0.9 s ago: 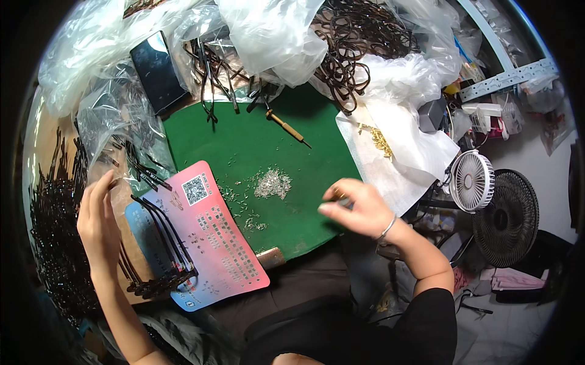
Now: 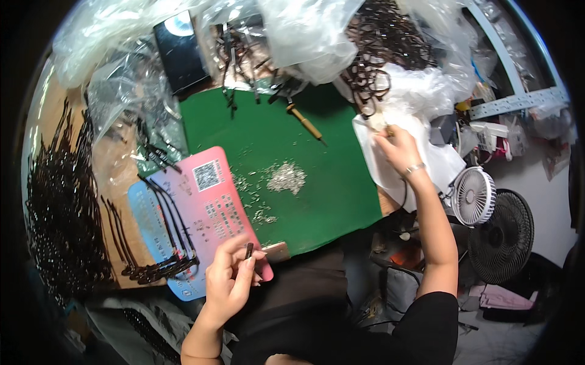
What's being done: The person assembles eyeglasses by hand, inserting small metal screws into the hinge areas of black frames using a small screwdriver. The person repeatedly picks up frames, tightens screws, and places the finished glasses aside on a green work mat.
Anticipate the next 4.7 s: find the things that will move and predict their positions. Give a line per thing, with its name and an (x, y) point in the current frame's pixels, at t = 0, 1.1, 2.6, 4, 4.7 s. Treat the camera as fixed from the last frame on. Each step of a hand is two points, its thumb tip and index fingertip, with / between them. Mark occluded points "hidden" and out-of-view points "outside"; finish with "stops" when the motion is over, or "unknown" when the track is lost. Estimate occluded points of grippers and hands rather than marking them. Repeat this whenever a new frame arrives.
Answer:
small brass screwdriver with grey cap: (388, 132) (287, 244) hidden hidden (266, 248)
dark eyeglass temple arm: (249, 253) (274, 266) (252, 252) (250, 247) (252, 241)
left hand: (250, 259)/(250, 241) (276, 271)/(281, 253) (252, 255)/(253, 239) (251, 246)/(248, 234) (251, 245)/(248, 231)
right hand: (373, 140)/(378, 144) (275, 266)/(279, 239) (303, 218)/(292, 198) (278, 259)/(259, 245) (270, 256)/(258, 243)

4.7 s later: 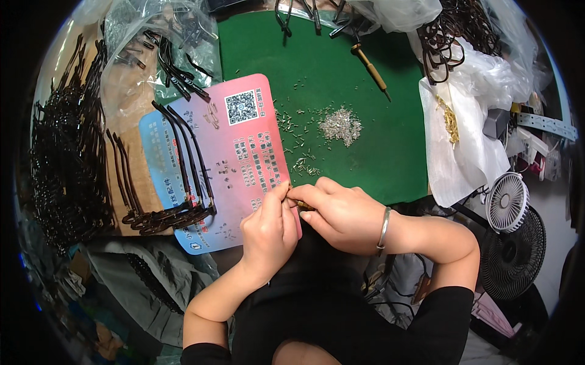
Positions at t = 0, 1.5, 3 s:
small brass screwdriver with grey cap: (303, 204) (332, 182) (352, 193)
dark eyeglass temple arm: (278, 14) (291, 17) (306, 225)
left hand: (285, 197)/(285, 181) (290, 43)/(278, 33) (317, 225)/(327, 212)
right hand: (307, 215)/(293, 196) (330, 199)/(324, 175) (322, 207)/(327, 200)

